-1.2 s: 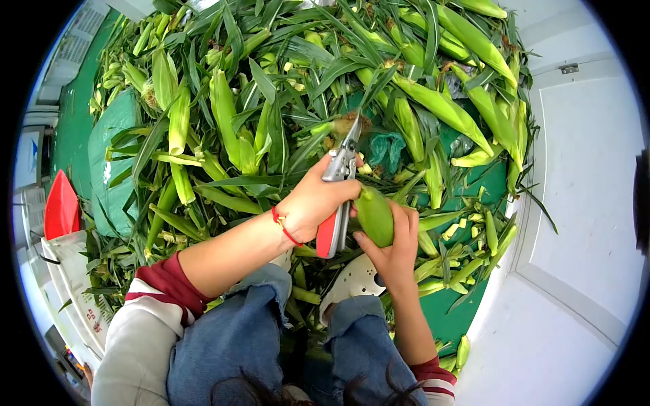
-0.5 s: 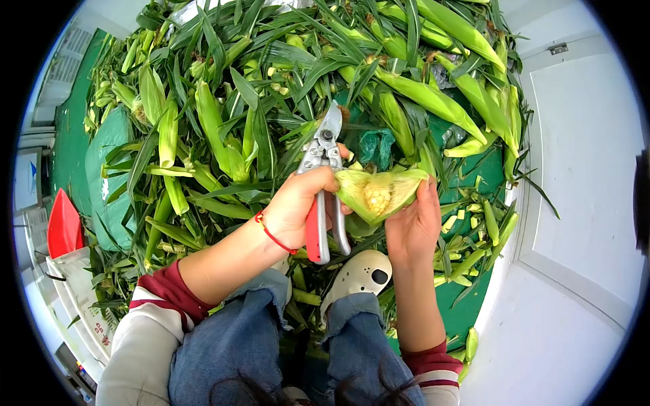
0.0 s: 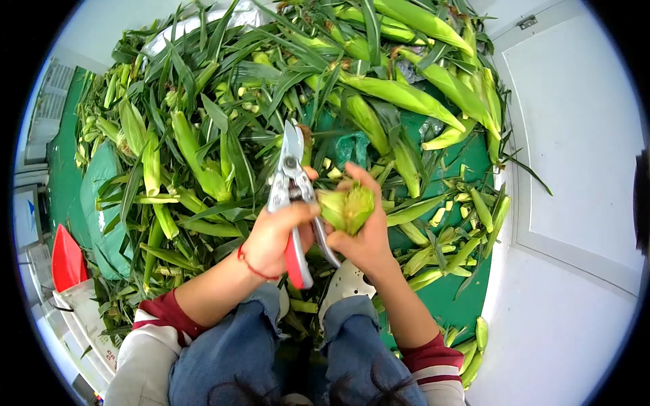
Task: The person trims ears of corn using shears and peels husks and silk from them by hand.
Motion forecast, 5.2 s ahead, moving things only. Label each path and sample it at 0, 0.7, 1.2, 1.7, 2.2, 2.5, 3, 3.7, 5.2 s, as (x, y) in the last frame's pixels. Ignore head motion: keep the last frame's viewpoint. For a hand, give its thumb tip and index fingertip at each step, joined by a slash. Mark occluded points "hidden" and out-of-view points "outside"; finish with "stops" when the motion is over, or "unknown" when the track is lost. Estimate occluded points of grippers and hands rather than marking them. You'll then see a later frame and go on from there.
red-handled pruning shears: (295, 201) (214, 163) (213, 173) (307, 221) (291, 213) (326, 230) (246, 178) (314, 250) (326, 250)
long ear of corn in green husk: (407, 165) (407, 165) (403, 158) (430, 169) (319, 176) (392, 186) (434, 208) (392, 220) (399, 200)
corn tip with brown silk: (307, 144) (265, 143) (79, 86) hidden hidden hidden hidden hidden hidden
outer corn husk with leaf: hidden hidden hidden hidden hidden (345, 223) (281, 184) (286, 175) (286, 175)
left hand: (315, 209)/(315, 174) (192, 139)/(232, 140) (217, 169)/(224, 131) (337, 248)/(323, 207) (322, 237)/(302, 199) (325, 258)/(326, 214) (261, 186)/(247, 161) (327, 275)/(322, 246) (338, 272)/(332, 243)
right hand: (327, 231)/(348, 173) (446, 380)/(449, 378) (395, 172)/(410, 168) (408, 245)/(396, 237) (340, 233)/(346, 221) (357, 217)/(367, 202) (463, 206)/(451, 194) (454, 193)/(430, 188) (423, 207)/(377, 195)

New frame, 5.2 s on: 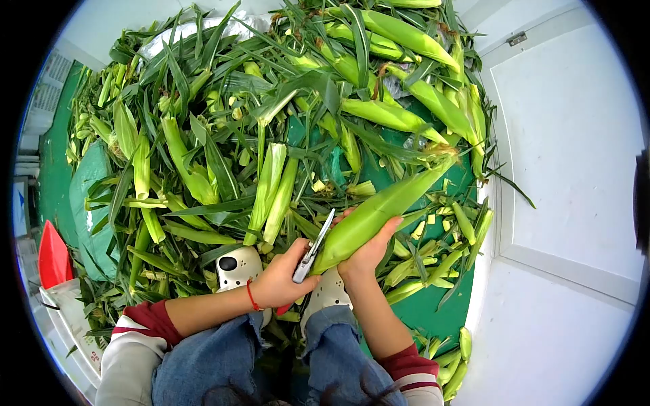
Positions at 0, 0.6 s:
red-handled pruning shears: (308, 260) (272, 224)
long ear of corn in green husk: (378, 213) (402, 212)
left hand: (319, 281)/(313, 253) (290, 243)/(282, 199)
right hand: (403, 220)/(359, 208) (380, 212)/(402, 202)

